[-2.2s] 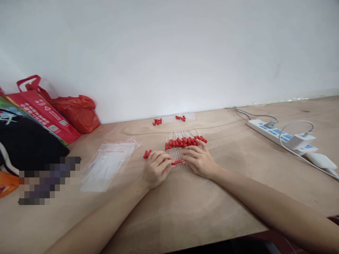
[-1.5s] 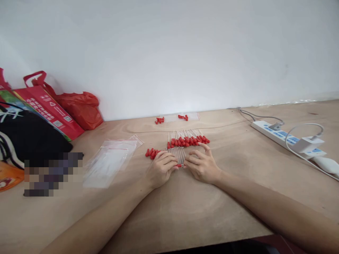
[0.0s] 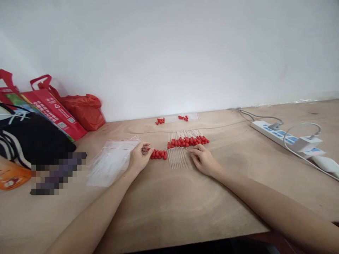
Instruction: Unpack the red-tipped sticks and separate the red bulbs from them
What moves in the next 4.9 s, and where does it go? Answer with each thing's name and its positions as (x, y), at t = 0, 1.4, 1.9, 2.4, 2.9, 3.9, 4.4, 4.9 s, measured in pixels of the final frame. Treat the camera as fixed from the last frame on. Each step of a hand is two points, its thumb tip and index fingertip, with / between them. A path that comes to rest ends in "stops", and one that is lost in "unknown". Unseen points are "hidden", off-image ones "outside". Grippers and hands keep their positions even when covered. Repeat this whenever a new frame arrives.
red rubber bulb: (169, 145) (164, 142) (176, 162) (177, 164) (177, 168) (143, 148) (139, 151) (140, 152)
clear glass dropper tube: (169, 137) (166, 135) (183, 161) (183, 164) (183, 167) (190, 156) stops
left hand: (153, 149)/(150, 145) (165, 140)/(161, 143) (173, 163)/(174, 163) (179, 165)/(180, 162) (177, 167)/(178, 169) (147, 150)/(145, 149) (143, 148)/(143, 149) (174, 145)/(170, 146)
right hand: (193, 155)/(188, 154) (194, 154)/(192, 152) (187, 164)/(183, 157) (187, 163)/(182, 162) (188, 164)/(184, 165) (193, 153)/(191, 153) (194, 152)/(189, 151) (196, 151)/(192, 149)

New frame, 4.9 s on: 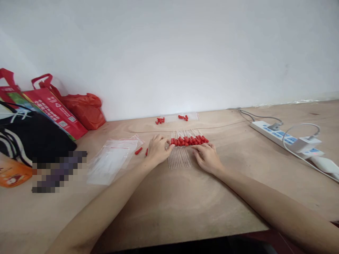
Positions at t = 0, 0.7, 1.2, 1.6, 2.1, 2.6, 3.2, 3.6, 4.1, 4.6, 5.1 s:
red rubber bulb: (171, 143) (165, 147) (177, 161) (178, 164) (160, 157) (142, 147) (141, 150) (143, 149) (145, 152) stops
clear glass dropper tube: (172, 135) (172, 141) (185, 161) (182, 163) (194, 157) (192, 152) (190, 157) (191, 158) hidden hidden hidden
red rubber bulb: hidden hidden hidden hidden hidden hidden (206, 140) (203, 140) (200, 139) (189, 152) (184, 161)
clear glass dropper tube: hidden hidden hidden hidden hidden hidden hidden hidden (195, 134) (180, 151) (179, 162)
left hand: (173, 145)/(170, 145) (168, 147)/(166, 148) (174, 163)/(174, 161) (178, 166)/(180, 163) (164, 160)/(167, 162) (143, 149)/(141, 144) (138, 150)/(139, 149) (145, 150)/(145, 148) (140, 147)/(141, 145) (163, 156)/(165, 150) (180, 163)/(178, 162)
right hand: (195, 151)/(191, 149) (195, 151)/(192, 142) (185, 163)/(183, 159) (184, 165)/(183, 163) (195, 159)/(194, 159) (198, 154)/(191, 151) (192, 154)/(187, 150) (196, 146)/(195, 142) (195, 141)/(195, 140) (197, 154)/(191, 152) (186, 164)/(183, 159)

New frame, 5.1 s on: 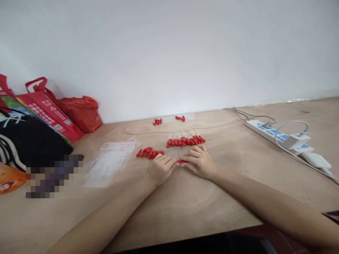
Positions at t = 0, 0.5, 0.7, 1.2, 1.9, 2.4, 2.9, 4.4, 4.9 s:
red rubber bulb: (181, 162) (183, 163) (183, 164) (196, 147) (203, 147) (204, 150) stops
clear glass dropper tube: (176, 162) (176, 164) (176, 165) (163, 150) (169, 155) hidden hidden hidden hidden
red rubber bulb: hidden hidden hidden hidden hidden (201, 139) (198, 139) (182, 163) (209, 139)
clear glass dropper tube: hidden hidden hidden hidden hidden (196, 133) (189, 136) (175, 164) (165, 149)
left hand: (177, 164)/(176, 162) (173, 165)/(172, 167) (174, 165)/(173, 168) (159, 158)/(165, 152) (171, 163)/(173, 162) (175, 170)/(175, 161) (171, 165)/(170, 158) (171, 163)/(168, 165) (161, 157)/(168, 149)
right hand: (183, 164)/(180, 159) (185, 163)/(187, 164) (186, 164)/(187, 165) (198, 148)/(194, 147) (202, 149)/(203, 149) (200, 142)/(201, 140) (197, 140)/(195, 138) (184, 163)/(183, 163) (206, 143)/(203, 138)

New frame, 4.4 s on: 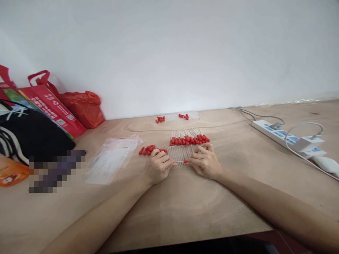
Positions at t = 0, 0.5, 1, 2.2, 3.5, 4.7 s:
red rubber bulb: (186, 162) (214, 138) (211, 143) (208, 148) hidden hidden
clear glass dropper tube: (179, 163) (169, 147) (173, 155) hidden hidden hidden
red rubber bulb: hidden hidden hidden (205, 132) (183, 163) (214, 141)
clear glass dropper tube: hidden hidden hidden (199, 130) (177, 163) (170, 148)
left hand: (175, 162)/(171, 164) (165, 155)/(172, 148) (175, 163)/(176, 159) (168, 157)/(170, 156) (177, 162)/(180, 162) (167, 155)/(172, 150)
right hand: (189, 162)/(187, 163) (211, 142)/(208, 137) (208, 144)/(209, 146) (208, 133)/(205, 132) (186, 161)/(184, 162) (210, 142)/(213, 143)

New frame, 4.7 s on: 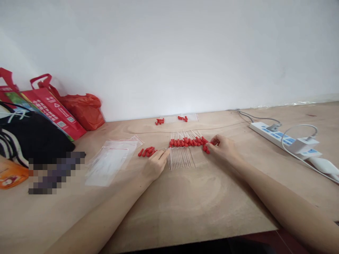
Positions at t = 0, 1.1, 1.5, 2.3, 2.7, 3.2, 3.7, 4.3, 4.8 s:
red rubber bulb: (212, 143) (208, 149) hidden hidden hidden hidden hidden hidden hidden
red rubber bulb: hidden (203, 140) (203, 137) (181, 159) (181, 162) (181, 163) (182, 164) (212, 141) (210, 145)
clear glass dropper tube: hidden (199, 134) (197, 133) (175, 159) (175, 163) (176, 164) (176, 164) (170, 147) (173, 155)
left hand: (166, 156)/(171, 152) (174, 169)/(172, 155) (169, 161)/(171, 152) (175, 160)/(177, 160) (175, 162)/(177, 161) (174, 163)/(178, 163) (173, 164)/(177, 164) (162, 156)/(169, 145) (172, 159)/(176, 160)
right hand: (208, 144)/(211, 145) (203, 137)/(207, 138) (206, 136)/(206, 139) (183, 161)/(180, 157) (184, 160)/(184, 161) (187, 162)/(185, 164) (187, 166)/(184, 166) (212, 142)/(211, 139) (209, 141)/(212, 148)

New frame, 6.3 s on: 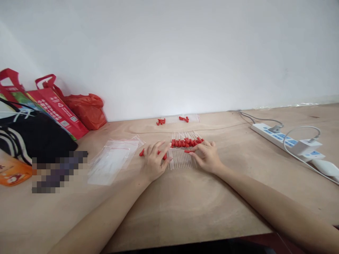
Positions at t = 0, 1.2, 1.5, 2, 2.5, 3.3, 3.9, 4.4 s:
red rubber bulb: (189, 152) (183, 164) (196, 156) (210, 138) (210, 145) (210, 148) (210, 148) hidden
clear glass dropper tube: (180, 150) (177, 164) (166, 158) (172, 148) (174, 156) hidden hidden hidden
glass dropper with red bulb: hidden hidden hidden hidden hidden (199, 139) (204, 136) (185, 157)
left hand: (171, 157)/(171, 145) (174, 163)/(176, 165) (166, 159)/(168, 160) (164, 156)/(171, 147) (173, 159)/(177, 159) (182, 170)/(181, 158) (172, 157)/(173, 151) (178, 164)/(179, 154)
right hand: (191, 152)/(192, 153) (188, 164)/(185, 165) (196, 157)/(194, 159) (211, 140)/(211, 137) (209, 146)/(212, 146) (209, 141)/(209, 143) (204, 136)/(208, 141) (192, 157)/(193, 159)

